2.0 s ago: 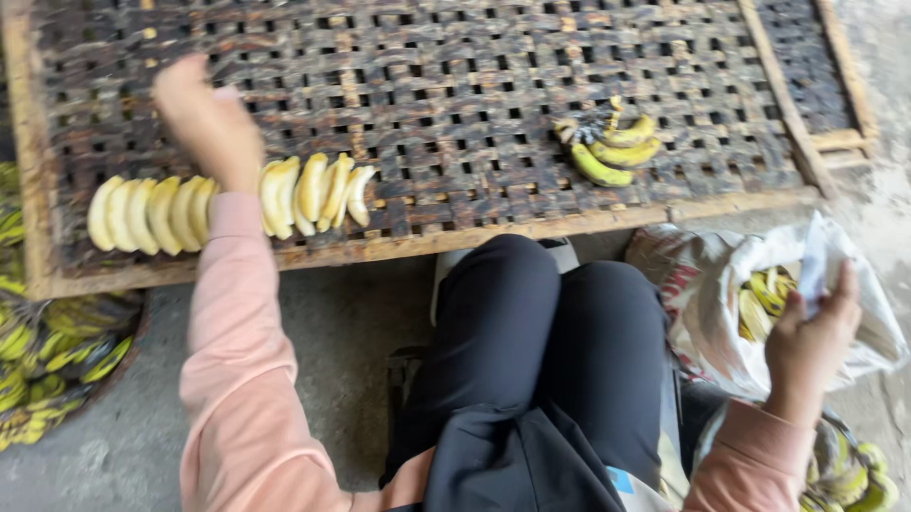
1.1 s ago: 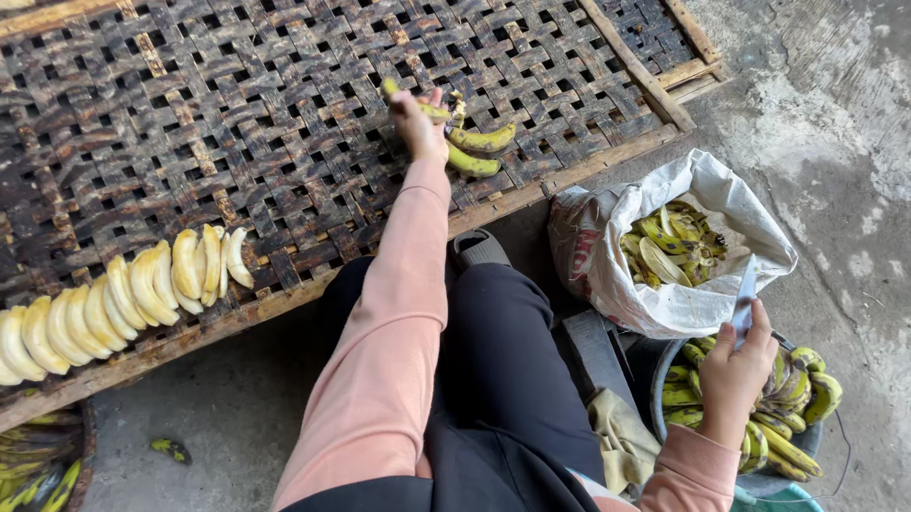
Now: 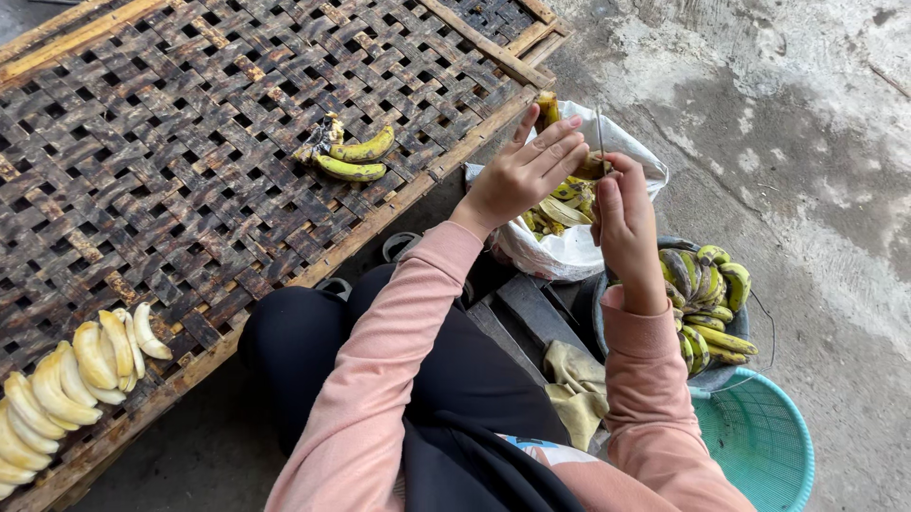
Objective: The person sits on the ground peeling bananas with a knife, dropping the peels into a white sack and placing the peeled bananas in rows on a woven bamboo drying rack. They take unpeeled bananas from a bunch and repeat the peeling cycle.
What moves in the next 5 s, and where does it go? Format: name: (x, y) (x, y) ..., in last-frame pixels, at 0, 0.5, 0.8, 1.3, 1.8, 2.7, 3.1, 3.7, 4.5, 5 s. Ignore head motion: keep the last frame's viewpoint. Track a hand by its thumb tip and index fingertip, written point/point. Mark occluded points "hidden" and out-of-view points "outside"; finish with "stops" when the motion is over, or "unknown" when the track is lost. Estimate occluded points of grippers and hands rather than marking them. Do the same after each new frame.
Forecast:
kitchen knife: (602, 164) (591, 175) (604, 166) (599, 125) (624, 168) (632, 159) (626, 153) (483, 197) (481, 197) (485, 168)
small yellow banana: (567, 142) (531, 115) (525, 139) (548, 157) (479, 131) (482, 132) (558, 143) (471, 141) (476, 160) (491, 165)
left hand: (565, 160)/(583, 145) (535, 128)/(544, 105) (520, 125)/(530, 110) (536, 132)/(548, 129) (482, 115)/(471, 105) (464, 119)/(476, 115) (549, 148)/(546, 114) (434, 94)/(456, 94) (441, 104)/(464, 108) (468, 118)/(487, 124)
right hand: (606, 180)/(599, 159) (606, 154)/(585, 170) (596, 151)/(604, 139) (565, 131)/(566, 135) (590, 160)/(597, 149) (620, 142)/(615, 147) (612, 145)/(599, 131) (497, 218)/(499, 174) (495, 207)/(492, 164) (491, 184)/(491, 141)

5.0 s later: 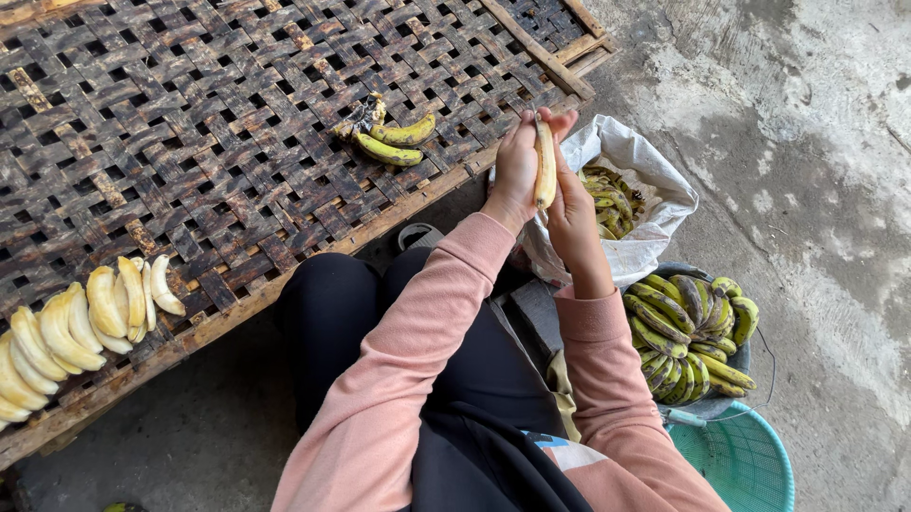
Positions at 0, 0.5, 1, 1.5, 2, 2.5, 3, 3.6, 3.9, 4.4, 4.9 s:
kitchen knife: (541, 164) (538, 144) (567, 149) (560, 163) (554, 176) (570, 156) (625, 201) (608, 170) (584, 129) (581, 143) (605, 158)
small yellow banana: (545, 162) (465, 185) outside outside outside outside hidden hidden hidden hidden hidden
small green-yellow banana: (386, 152) (386, 152) (386, 152) (386, 152) (386, 152) (386, 152) (400, 138) (484, 103) (568, 120) (582, 141) (592, 151)
left hand: (525, 113)/(545, 121) (480, 127)/(488, 131) outside outside outside (127, 120)/(117, 97) (390, 143)/(388, 126) (480, 95)/(483, 91) (578, 130)/(572, 99) (576, 144)/(582, 118) (581, 149)/(591, 126)
right hand: (545, 181)/(551, 138) (543, 165)/(551, 106) (568, 193)/(583, 160) (546, 188)/(553, 190) (546, 186)/(558, 188) (565, 183)/(580, 158) (617, 227)/(635, 205) (601, 201)/(623, 165) (585, 162)/(618, 113) (575, 171)/(606, 130) (615, 156)/(604, 150)

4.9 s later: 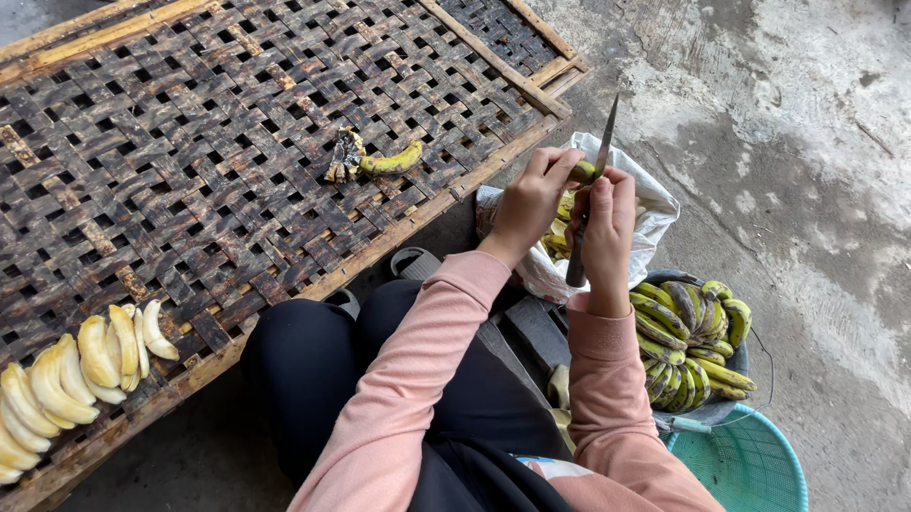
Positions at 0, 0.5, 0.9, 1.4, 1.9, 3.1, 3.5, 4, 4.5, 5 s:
kitchen knife: (595, 182) (601, 227) (598, 175) (591, 164) (585, 171) (491, 212) (491, 204) (501, 173) (485, 133) (541, 199)
small green-yellow banana: (581, 172) (515, 126) (556, 161) (551, 172) (561, 182) (475, 164) (491, 178) (509, 189) (286, 203) outside
left hand: (570, 173)/(579, 151) (515, 132)/(507, 100) (552, 157)/(555, 151) (533, 168)/(544, 165) (564, 184)/(563, 178) (438, 131)/(459, 126) (455, 133)/(476, 137) (483, 153)/(508, 149) (270, 137)/(286, 152) outside
right hand: (604, 179)/(593, 174) (620, 198)/(596, 208) (576, 174)/(575, 169) (574, 171)/(568, 181) (584, 180)/(585, 184) (507, 236)/(503, 190) (510, 229)/(508, 183) (509, 203)/(511, 156) (503, 179)/(524, 124) (547, 232)/(562, 201)

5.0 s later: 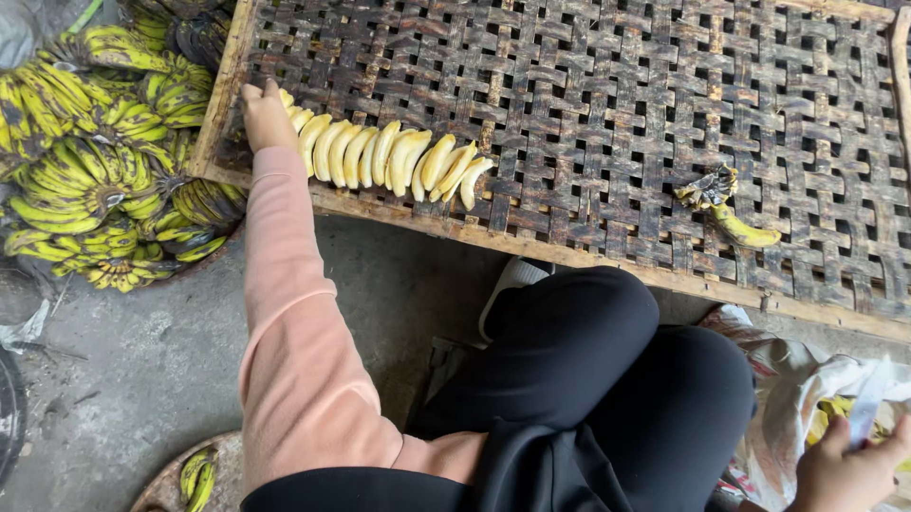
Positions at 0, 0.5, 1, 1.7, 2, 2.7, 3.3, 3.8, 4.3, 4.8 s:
kitchen knife: (867, 407) (910, 449) outside outside outside outside outside outside outside outside
small green-yellow banana: (280, 102) (309, 125) hidden hidden hidden hidden hidden hidden hidden hidden
spotted yellow banana: (746, 230) (746, 230) (788, 232) outside (885, 401) outside outside outside outside outside
dark banana bunch stem: (707, 189) (707, 189) (723, 199) outside outside outside stops
left hand: (274, 62)/(269, 62) (628, 126)/(649, 88) (780, 236)/(790, 223) outside outside outside outside outside outside outside
right hand: (835, 435)/(894, 433) (875, 465)/outside outside outside outside outside outside outside outside outside

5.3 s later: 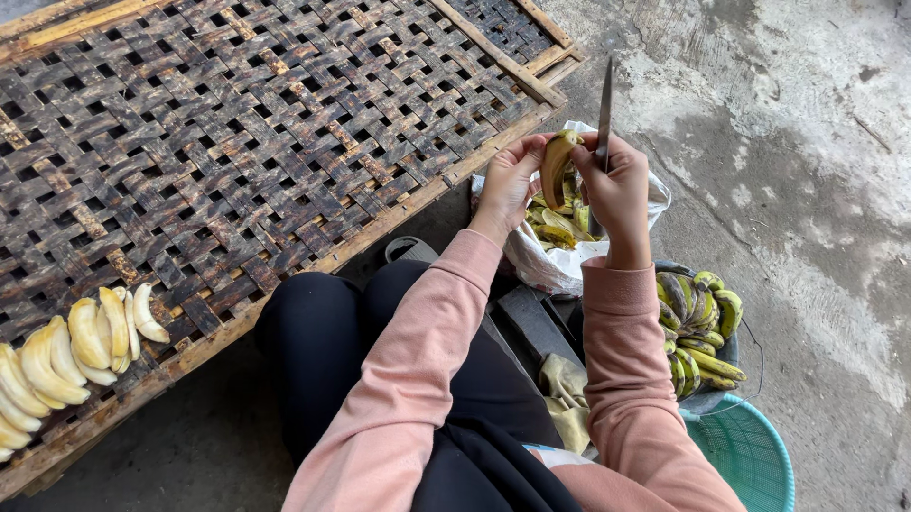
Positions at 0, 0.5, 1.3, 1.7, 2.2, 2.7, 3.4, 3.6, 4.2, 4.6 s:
kitchen knife: (604, 135) (589, 155) (608, 185) (591, 175) (665, 173) (583, 238) (500, 208) (498, 198) (516, 171) (507, 149)
spotted yellow banana: (555, 166) (542, 161) (521, 151) (538, 151) (554, 168) (500, 157) (488, 151) (496, 161) (522, 175) (505, 170)
left hand: (539, 140)/(551, 138) (551, 150)/(551, 144) (539, 152)/(508, 147) (568, 185)/(520, 134) (543, 162)/(536, 143) (476, 123)/(494, 111) (453, 114)/(476, 109) (467, 122)/(488, 123) (500, 134)/(522, 134) (498, 127)/(526, 124)
right hand: (574, 147)/(573, 144) (565, 155)/(564, 155) (582, 184)/(587, 167) (568, 182)/(569, 180) (651, 185)/(646, 186) (590, 202)/(590, 174) (512, 223)/(510, 181) (513, 218)/(513, 177) (528, 195)/(531, 154) (523, 188)/(525, 143)

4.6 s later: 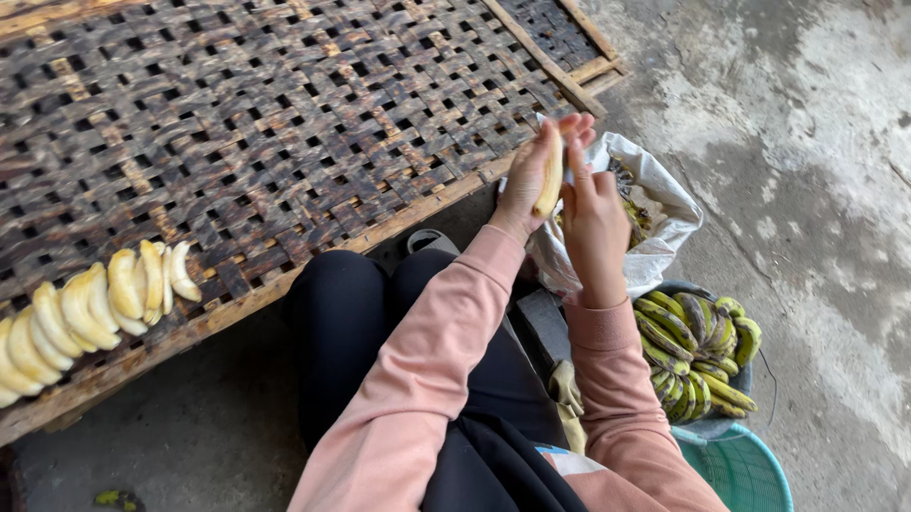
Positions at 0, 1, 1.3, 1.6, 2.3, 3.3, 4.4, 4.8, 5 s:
kitchen knife: (555, 149) (598, 188) (651, 234) (735, 325) (768, 321) hidden (510, 184) (548, 206) (564, 206)
spotted yellow banana: (549, 171) outside outside hidden hidden hidden hidden hidden hidden
small green banana: hidden hidden hidden hidden (746, 332) (761, 293) (447, 112) (532, 160) (561, 181)
small green banana: hidden hidden hidden hidden hidden (755, 333) (460, 149) stops
left hand: (548, 127)/(576, 127) outside outside outside (652, 200)/(657, 185) (598, 200)/(599, 188) (457, 137)/(440, 127) (530, 148)/(541, 152) (558, 165)/(570, 168)
right hand: (565, 190)/(575, 145) (596, 218)/(611, 196) (646, 260)/(668, 243) (705, 330)/(744, 330) (754, 341)/(767, 314) (754, 318)/(777, 302) (495, 113)/(505, 104) (550, 223)/(572, 176) (562, 222)/(589, 177)

